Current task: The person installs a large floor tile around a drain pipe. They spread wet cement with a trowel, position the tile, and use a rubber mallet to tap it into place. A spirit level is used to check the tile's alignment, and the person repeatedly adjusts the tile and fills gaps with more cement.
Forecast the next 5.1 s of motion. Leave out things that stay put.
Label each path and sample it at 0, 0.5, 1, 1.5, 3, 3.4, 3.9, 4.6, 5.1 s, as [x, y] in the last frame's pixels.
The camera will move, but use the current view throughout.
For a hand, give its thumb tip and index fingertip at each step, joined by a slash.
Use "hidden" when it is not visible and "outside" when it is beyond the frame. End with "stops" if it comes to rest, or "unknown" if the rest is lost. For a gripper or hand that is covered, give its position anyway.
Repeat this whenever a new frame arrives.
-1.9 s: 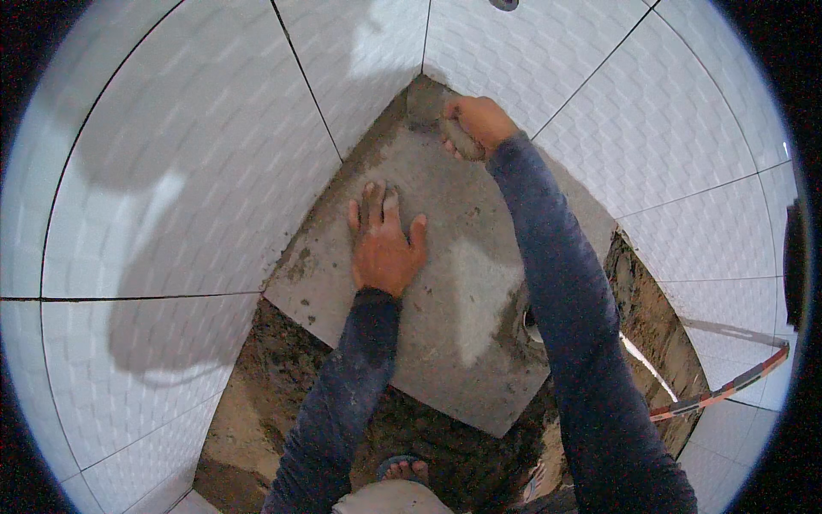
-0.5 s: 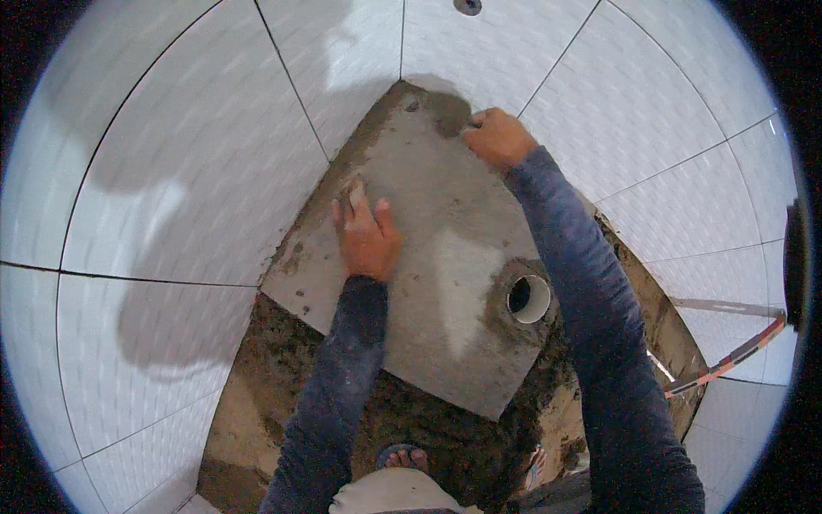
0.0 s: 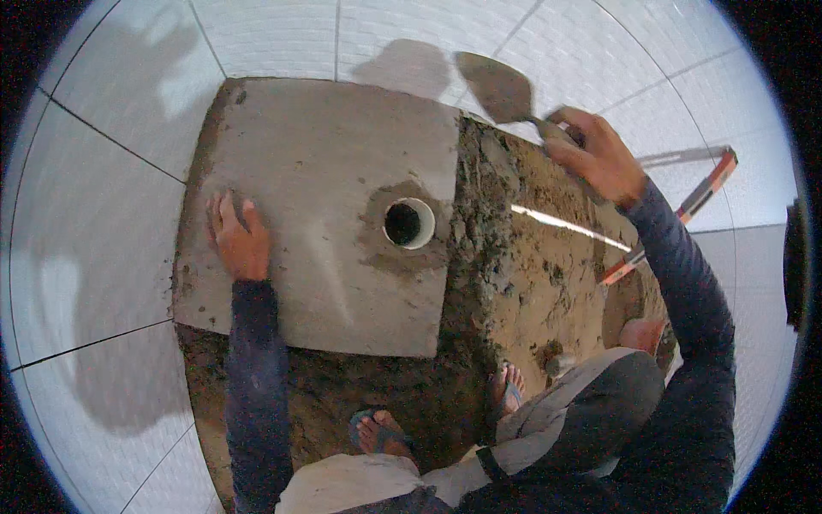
pointed steel masonry trowel: [514, 103] [521, 201] [488, 173] [487, 175] [465, 279] [465, 250] [465, 286] [524, 245] [484, 288]
left hand: [248, 203]/[227, 190] [305, 261]/[281, 236] stops
right hand: [548, 145]/[547, 130] [537, 221]/[524, 215] [500, 172]/[485, 184] [500, 176]/[486, 188] [483, 288]/[469, 296] [483, 258]/[473, 271] [482, 286]/[471, 306] [533, 284]/[540, 267] [490, 316]/[492, 305]

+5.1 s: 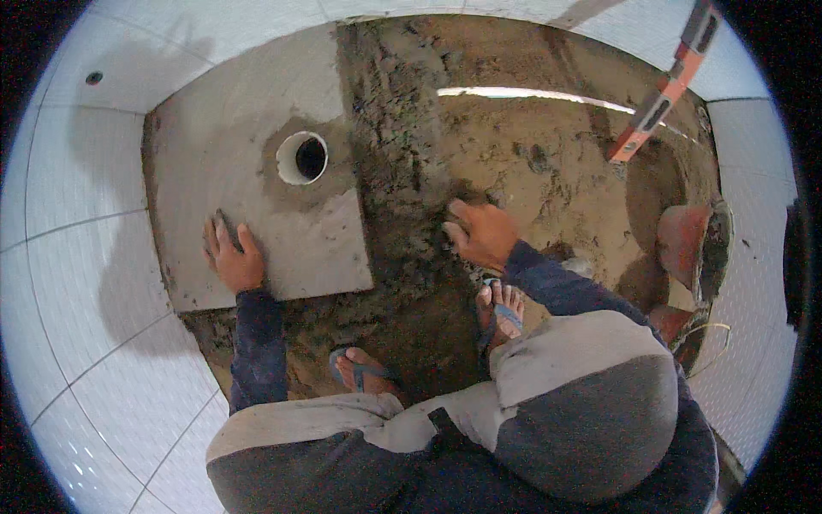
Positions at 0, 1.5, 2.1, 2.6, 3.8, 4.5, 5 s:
pointed steel masonry trowel: [437, 195] [715, 353] [455, 142] [470, 103] [456, 128] [457, 254] [438, 267]
right hand: [451, 227]/[455, 213] [685, 367]/[698, 364] [474, 165]/[477, 156] [484, 116]/[492, 113] [476, 142]/[484, 131] [489, 268]/[492, 259] [465, 279]/[468, 262]

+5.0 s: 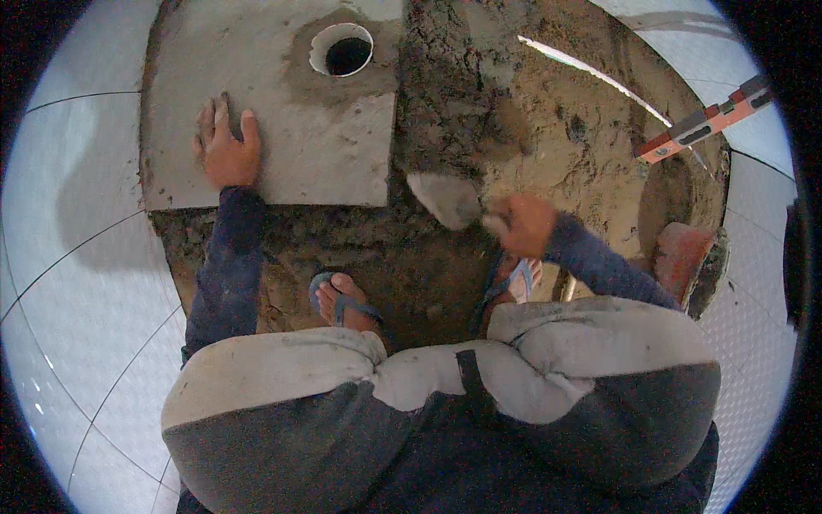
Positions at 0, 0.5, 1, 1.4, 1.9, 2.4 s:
pointed steel masonry trowel: [456, 203] [496, 109] [485, 28] outside [520, 52] [578, 192]
left hand: [248, 114]/[222, 97] [248, 116]/[221, 99] [248, 120]/[224, 100] [249, 122]/[225, 103] [248, 122]/[224, 101] [265, 499]/[258, 429]
right hand: [484, 222]/[487, 207] [518, 139]/[521, 123] [517, 56]/[522, 46] [508, 1]/[515, 5] [541, 76]/[545, 74] [579, 255]/[587, 245]

